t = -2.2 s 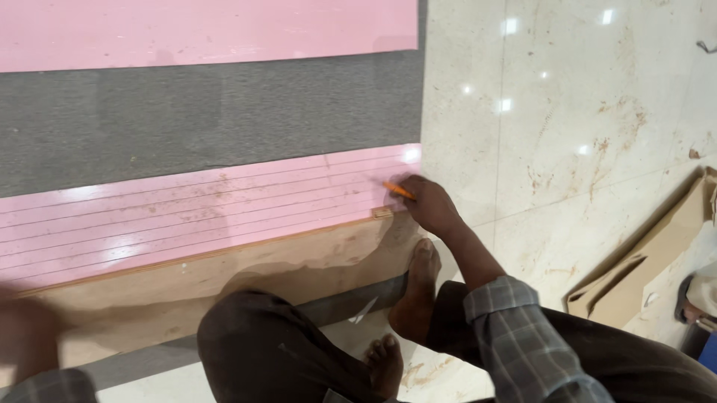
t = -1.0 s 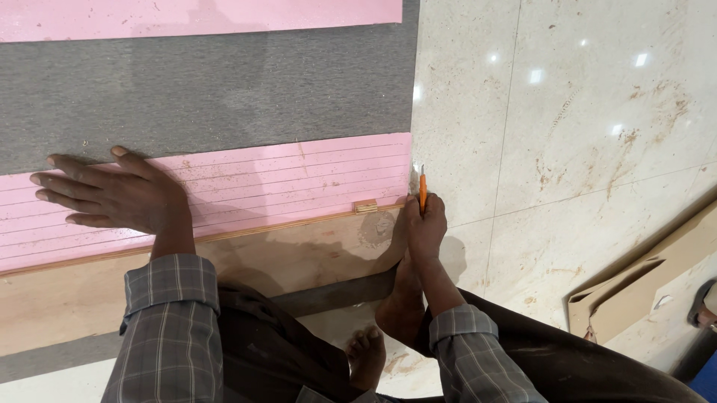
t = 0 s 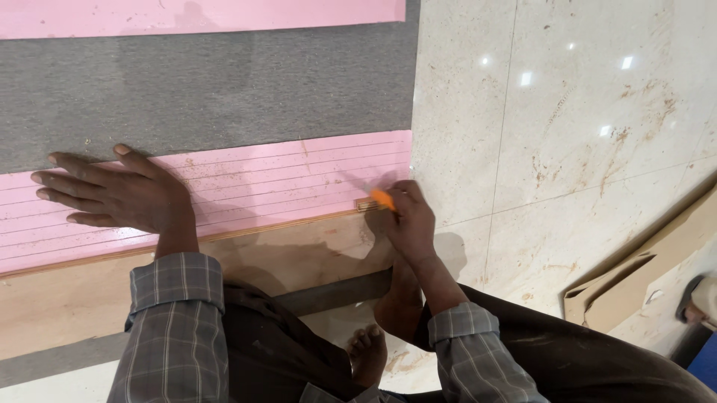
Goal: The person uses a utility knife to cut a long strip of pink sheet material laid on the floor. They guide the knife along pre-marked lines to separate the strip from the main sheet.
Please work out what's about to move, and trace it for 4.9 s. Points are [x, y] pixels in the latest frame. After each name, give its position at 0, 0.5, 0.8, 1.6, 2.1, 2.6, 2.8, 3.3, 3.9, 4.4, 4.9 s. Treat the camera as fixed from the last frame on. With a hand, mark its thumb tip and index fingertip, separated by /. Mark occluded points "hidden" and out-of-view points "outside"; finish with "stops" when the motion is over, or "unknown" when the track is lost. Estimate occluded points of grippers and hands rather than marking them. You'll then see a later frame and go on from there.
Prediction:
orange utility knife: [383, 199] [370, 197] [395, 176] [420, 198] [417, 199] [381, 203] [376, 199] [375, 197] [369, 193] stops
long plywood plank: [233, 263] [233, 263] [233, 263] [233, 263] [233, 263] [233, 263] [233, 263] [233, 263] [233, 263] [200, 271] [226, 264]
right hand: [388, 211]/[388, 197] [388, 205]/[372, 194] [405, 192]/[394, 182] [405, 205]/[403, 201] [406, 205]/[406, 199] [384, 211]/[379, 199] [375, 208]/[375, 193] [372, 207]/[373, 189] [380, 205]/[372, 188] stops

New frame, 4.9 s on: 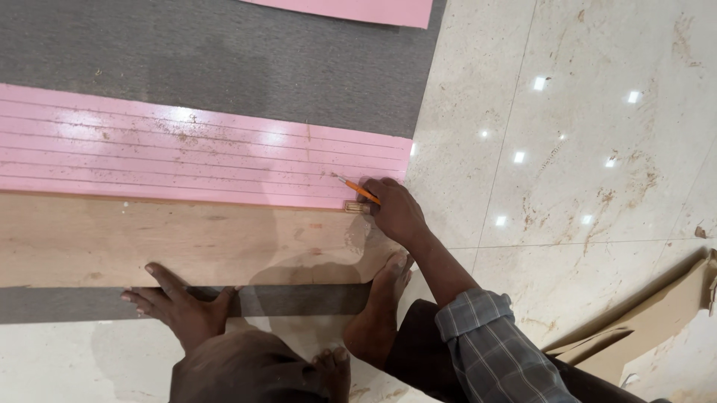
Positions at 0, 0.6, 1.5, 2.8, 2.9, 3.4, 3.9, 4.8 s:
orange utility knife: [360, 189] [360, 190] [360, 187] [378, 181] [377, 178] [351, 191] outside outside
small wooden block: [356, 207] [356, 206] [357, 206] [370, 204] [371, 203] [357, 202] outside outside
long plywood plank: [196, 244] [201, 245] [203, 244] outside outside outside stops
left hand: [234, 287]/[145, 266] [235, 287]/[155, 260] [234, 286]/[155, 258] [182, 286]/[144, 262] [181, 293]/[142, 263] outside outside outside
right hand: [370, 205]/[363, 189] [365, 206]/[361, 191] [371, 205]/[362, 184] [373, 205]/[374, 189] [368, 202]/[370, 185] [348, 172]/[356, 155] outside outside

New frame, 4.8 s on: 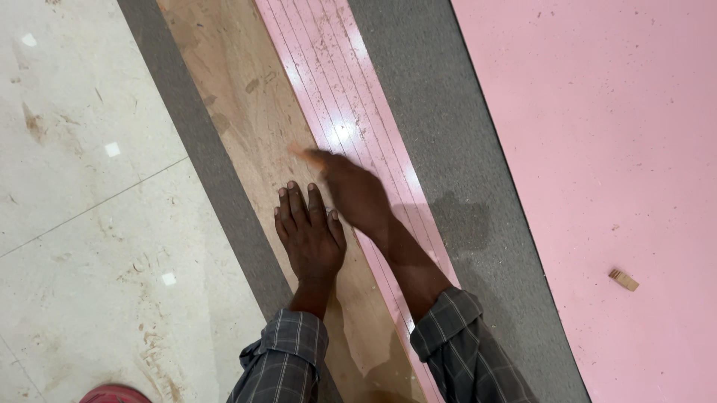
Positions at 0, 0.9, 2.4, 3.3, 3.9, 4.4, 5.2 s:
orange utility knife: [314, 159] [379, 166] [380, 160] [400, 152] [337, 168] [320, 140] hidden
right hand: [337, 167]/[328, 140] [379, 181]/[380, 170] [383, 184]/[390, 161] [391, 181]/[411, 160] [346, 182]/[346, 179] [330, 159]/[326, 133] [312, 191]/[315, 174]

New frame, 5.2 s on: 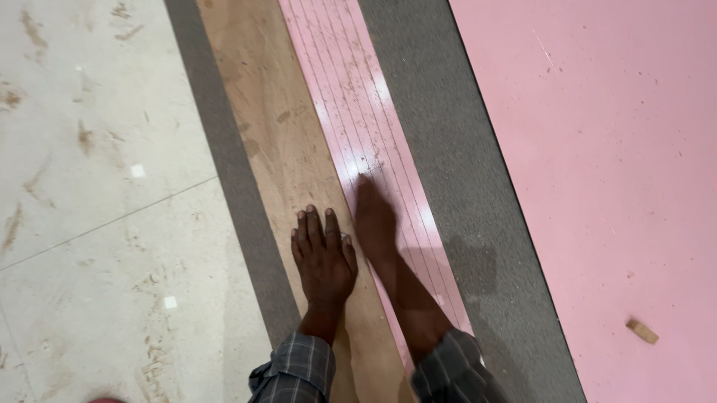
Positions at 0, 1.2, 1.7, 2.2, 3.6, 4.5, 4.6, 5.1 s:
orange utility knife: hidden [393, 259] [395, 251] [397, 251] [420, 218] [359, 220] stops
long plywood plank: [294, 177] [294, 177] [304, 203] [304, 202] [302, 196] stops
left hand: [345, 237]/[326, 210] [339, 242]/[323, 216] [287, 261]/[269, 238] [287, 261]/[279, 236] stops
right hand: [328, 214]/[332, 199] [394, 271]/[405, 255] [397, 265]/[405, 250] [397, 266]/[408, 250] [393, 226]/[399, 216] [350, 238]/[368, 218] stops

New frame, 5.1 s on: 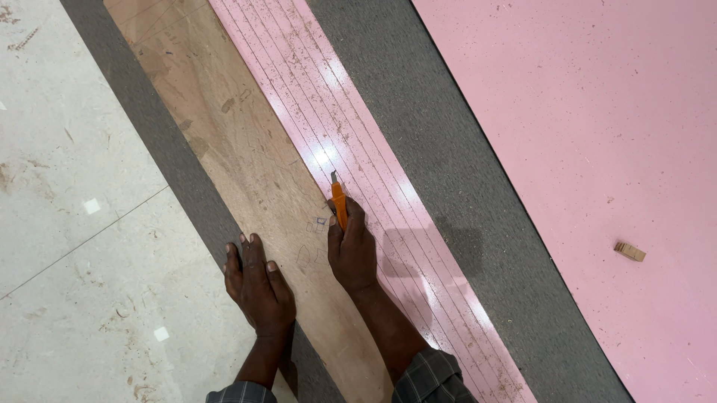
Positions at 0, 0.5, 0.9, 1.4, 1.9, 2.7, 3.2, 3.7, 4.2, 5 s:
orange utility knife: [338, 203] [338, 198] [348, 187] [313, 164] [319, 180] [333, 179] [311, 164] [328, 190] [380, 281] [331, 194]
long plywood plank: [268, 188] [261, 171] stops
left hand: [270, 262]/[254, 238] [286, 247]/[261, 226] [321, 217]/[304, 188] stops
right hand: [333, 221]/[345, 198] [334, 219]/[347, 191] [343, 201]/[346, 185] [328, 184]/[335, 185] [328, 204]/[339, 202] [344, 198]/[352, 194] [325, 183]/[331, 184] [339, 205]/[348, 203] [394, 301]/[398, 299] [341, 196]/[341, 222]

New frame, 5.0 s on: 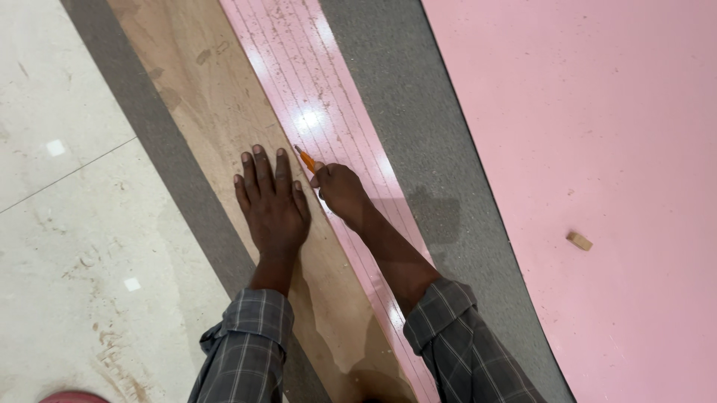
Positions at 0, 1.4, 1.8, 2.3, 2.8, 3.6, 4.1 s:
orange utility knife: [308, 161] [381, 291] [321, 194] [360, 272] [404, 356] [345, 242] outside
left hand: [295, 181]/[281, 151] [328, 258]/[302, 234] [331, 263]/[308, 239] [331, 260]/[307, 235] stops
right hand: [318, 164]/[316, 189] [388, 298]/[388, 310] [331, 202]/[334, 217] [368, 281]/[372, 290] [414, 359]/[417, 370] [355, 255]/[360, 265] outside

